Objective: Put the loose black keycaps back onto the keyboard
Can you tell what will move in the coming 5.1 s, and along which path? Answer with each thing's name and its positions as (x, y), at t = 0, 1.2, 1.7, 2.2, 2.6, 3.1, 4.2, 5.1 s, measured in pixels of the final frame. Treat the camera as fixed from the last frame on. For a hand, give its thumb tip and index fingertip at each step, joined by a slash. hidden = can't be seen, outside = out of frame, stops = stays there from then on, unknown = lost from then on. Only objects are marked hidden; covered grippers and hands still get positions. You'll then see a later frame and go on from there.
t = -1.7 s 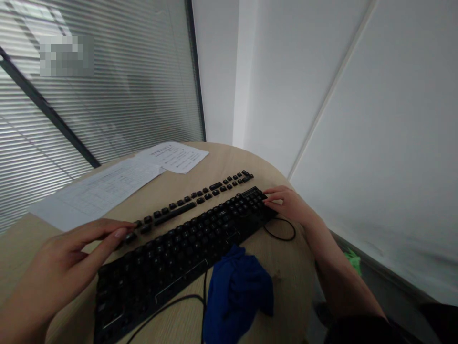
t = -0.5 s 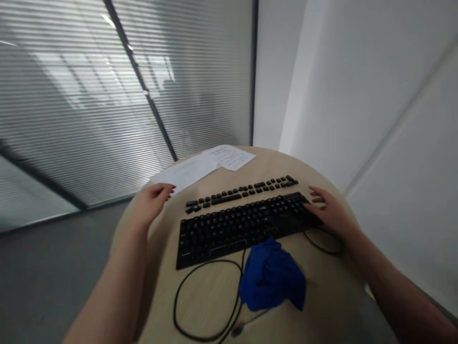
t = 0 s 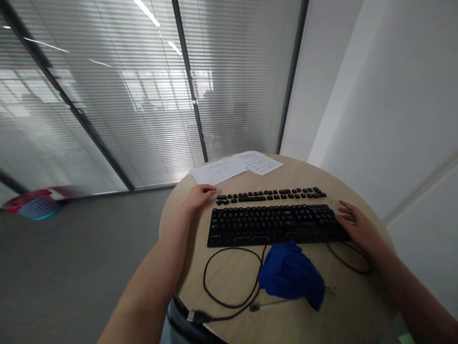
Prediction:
wide black keycap: (222, 197) (223, 195) (214, 212) (216, 234) stops
left hand: (215, 192)/(216, 192) (219, 198)/(222, 196) (216, 212)/(217, 213) (213, 237)/(218, 237) stops

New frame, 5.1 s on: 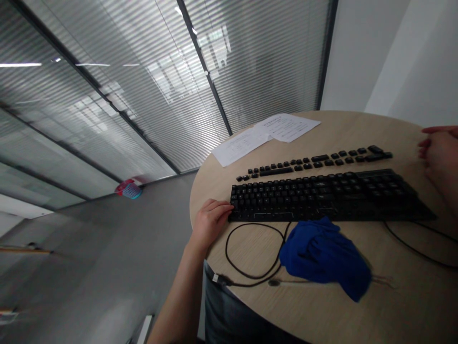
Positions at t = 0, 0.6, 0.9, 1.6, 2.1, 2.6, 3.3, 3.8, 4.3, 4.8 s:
left hand: (230, 211)/(234, 209) (230, 211)/(235, 207) (232, 212)/(237, 209) (232, 212)/(236, 209) (233, 211)/(236, 210) (232, 215)/(236, 211) (238, 209)/(231, 197) (236, 205)/(231, 198) (230, 206)/(230, 201) (240, 207)/(233, 195)

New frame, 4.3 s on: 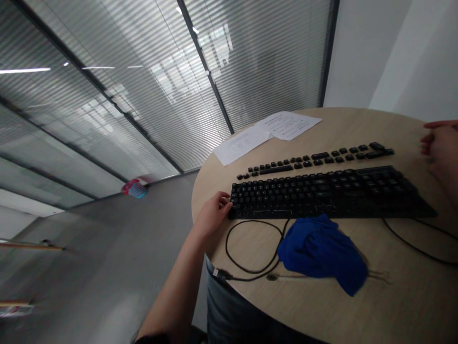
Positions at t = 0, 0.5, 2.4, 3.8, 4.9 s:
small black keycap: (250, 169) (250, 169) (249, 168) (245, 205) (245, 206)
left hand: (230, 204)/(230, 200) (239, 205)/(233, 193) (248, 168)/(250, 168) (245, 208)/(249, 208) (245, 208)/(246, 206)
right hand: (432, 139)/(423, 125) (432, 139)/(423, 126) (418, 139)/(413, 126) unknown

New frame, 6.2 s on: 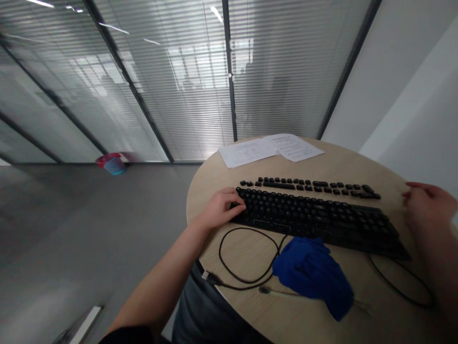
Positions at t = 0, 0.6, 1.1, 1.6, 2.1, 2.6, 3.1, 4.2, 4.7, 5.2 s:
small black keycap: (260, 179) (260, 179) (259, 179) (261, 186) (252, 216) stops
left hand: (246, 207)/(244, 208) (247, 211)/(250, 195) stops
right hand: (412, 194)/(406, 183) (281, 173)/(278, 172) (262, 179)/(261, 179) (262, 186)/(261, 184) (254, 218)/(252, 217) (254, 218)/(252, 217) (253, 219)/(254, 219) stops

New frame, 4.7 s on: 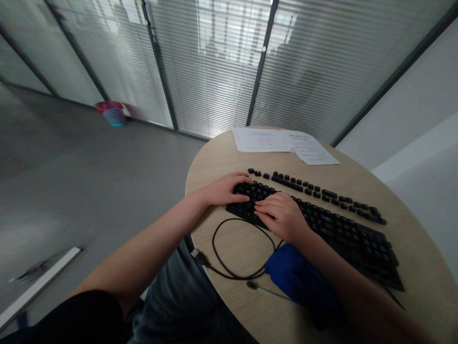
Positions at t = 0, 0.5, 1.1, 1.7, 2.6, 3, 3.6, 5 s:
small black keycap: (276, 174) (276, 174) (276, 174) (276, 174) (274, 172) (274, 187) (260, 209) (260, 212)
left hand: (248, 200)/(254, 185) (248, 200)/(254, 185) (250, 197)/(257, 181) (250, 201)/(257, 200) (247, 206)/(252, 209) (237, 171)/(245, 178) (240, 174)/(242, 182) (241, 177)/(241, 184)
right hand: (256, 211)/(255, 212) (255, 211)/(254, 212) (255, 210)/(256, 212) (283, 184)/(278, 182) (275, 172)/(273, 171) (276, 188)/(275, 186) (263, 212)/(261, 209) (263, 210)/(266, 217)

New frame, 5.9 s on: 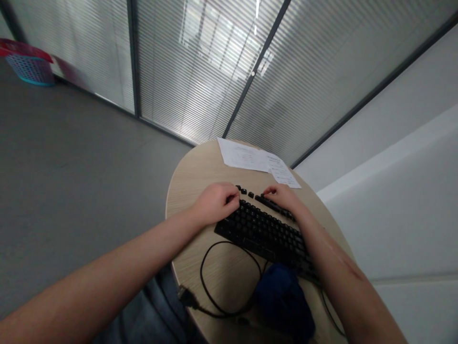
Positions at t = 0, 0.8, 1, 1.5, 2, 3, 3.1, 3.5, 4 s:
small black keycap: (263, 195) (265, 234) (257, 235) (253, 236) (252, 235) (251, 236) (251, 236) (250, 236) hidden
left hand: (237, 201)/(235, 207) (237, 199)/(235, 206) (236, 199)/(233, 206) (234, 200)/(232, 207) (235, 198)/(232, 206) (235, 197)/(232, 205) (235, 198)/(232, 205) (245, 215)/(244, 219) (248, 236)/(254, 236)
right hand: (266, 196)/(264, 195) (270, 234)/(266, 234) (263, 238)/(259, 239) (260, 237)/(255, 238) (259, 238)/(254, 239) (258, 239)/(254, 240) (258, 239)/(254, 240) (257, 239)/(253, 237) (271, 230)/(265, 229)

